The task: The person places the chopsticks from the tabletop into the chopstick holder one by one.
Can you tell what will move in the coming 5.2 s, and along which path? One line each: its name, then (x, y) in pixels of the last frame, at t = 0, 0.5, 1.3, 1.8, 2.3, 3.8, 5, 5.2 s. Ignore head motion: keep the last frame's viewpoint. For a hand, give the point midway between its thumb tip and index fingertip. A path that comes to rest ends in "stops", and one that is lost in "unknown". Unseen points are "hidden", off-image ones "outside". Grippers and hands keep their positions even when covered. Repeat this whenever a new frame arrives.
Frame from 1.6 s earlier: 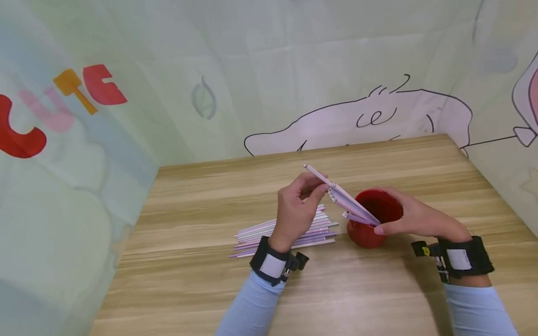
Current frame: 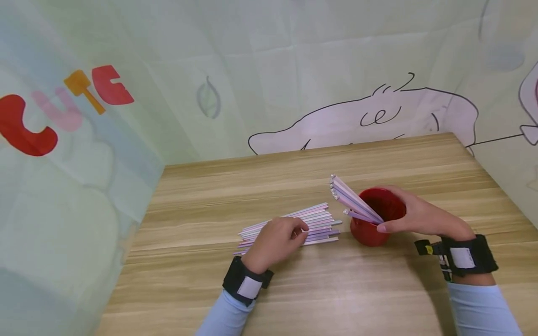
white chopstick: (305, 244) (306, 244) (323, 231) (318, 206) (334, 190) (351, 189) stops
purple chopstick: hidden hidden hidden hidden hidden (279, 246) (281, 251) (289, 253)
left hand: (297, 231) (290, 244) (307, 234) (299, 200) (312, 184) (322, 193) (284, 245) (289, 247)
right hand: (362, 209) (363, 210) (361, 196) (361, 203) stops

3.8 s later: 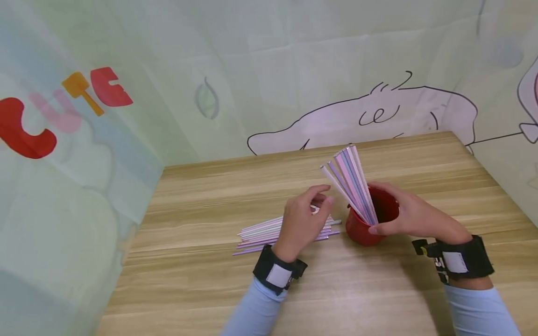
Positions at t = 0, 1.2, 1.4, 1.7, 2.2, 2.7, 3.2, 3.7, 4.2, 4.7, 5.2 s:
purple chopstick: (277, 246) (279, 251) (288, 253) (306, 247) (321, 225) (315, 193) (334, 189) (349, 198) (346, 194) stops
left hand: (320, 193) (283, 245) (288, 247) (301, 243) (309, 225) (295, 188) (315, 185) (335, 196) (325, 198) (301, 217) (286, 237)

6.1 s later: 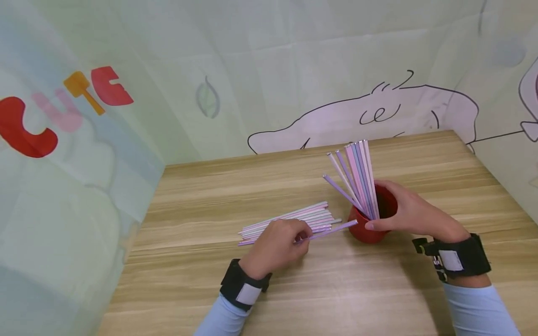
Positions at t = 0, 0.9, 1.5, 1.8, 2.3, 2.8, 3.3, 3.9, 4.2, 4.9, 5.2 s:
purple chopstick: (311, 237) (324, 188) (344, 194) (346, 188) stops
purple chopstick: hidden hidden (283, 236) (283, 236) (283, 236) (283, 236) (288, 237) (306, 263) (333, 251) (303, 181) (319, 183)
left hand: (298, 237) (313, 189) (334, 199) (328, 197) (299, 211) (282, 237) (279, 237) (296, 258) (317, 251) (294, 181) (306, 182)

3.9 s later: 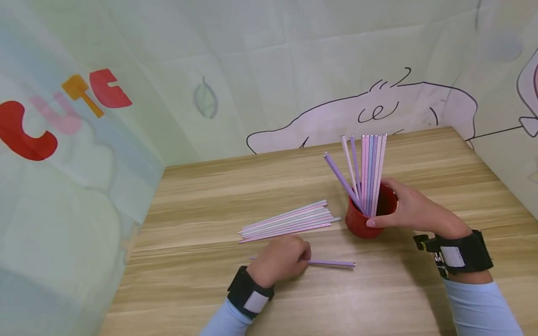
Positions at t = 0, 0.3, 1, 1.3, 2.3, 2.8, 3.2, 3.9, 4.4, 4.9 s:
purple chopstick: (306, 262) (332, 249) (301, 179) (318, 181) (345, 184) stops
pink chopstick: (286, 233) (286, 233) (286, 233) (286, 233) (286, 233) (286, 233) (286, 232) (312, 256) (298, 212) (301, 183)
left hand: (297, 257) (317, 250) (293, 179) (305, 180) (315, 187) (295, 218) (289, 231) (304, 253) (287, 208) (281, 179)

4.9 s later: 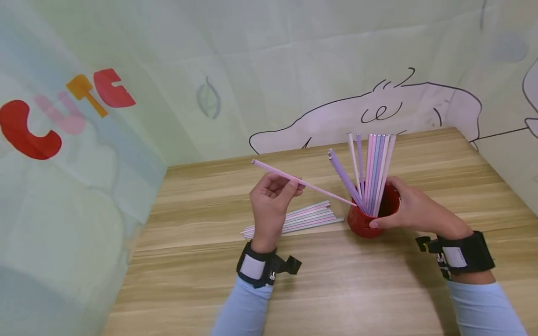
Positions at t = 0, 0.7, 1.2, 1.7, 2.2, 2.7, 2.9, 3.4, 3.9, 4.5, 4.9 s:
pink chopstick: (305, 184) (350, 195) (342, 191) stops
pale green chopstick: hidden (285, 232) (285, 232) (285, 232) (298, 235) (340, 263) (362, 239) (304, 185) (321, 187) (349, 200) (351, 204)
left hand: (285, 179) (335, 196) (322, 196) (293, 223) (287, 234) (317, 254) (331, 238) (303, 186) (315, 189) (335, 202) (331, 208)

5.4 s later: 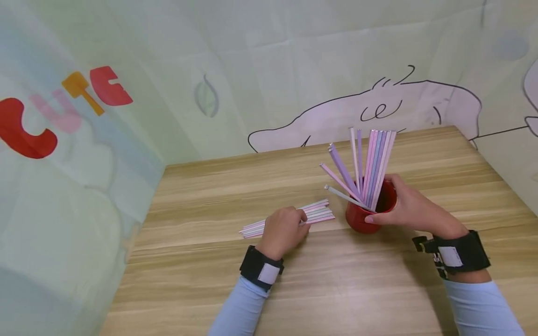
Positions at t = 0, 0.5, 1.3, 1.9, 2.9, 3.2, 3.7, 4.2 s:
pink chopstick: (310, 222) (290, 233) (325, 213) (304, 183) (342, 189) stops
pale green chopstick: hidden hidden hidden (314, 218) (314, 218) (314, 218) (297, 232) (336, 260)
left hand: (297, 221) (291, 227) (311, 218) (283, 178) (307, 200) (286, 219) (283, 232) (312, 254)

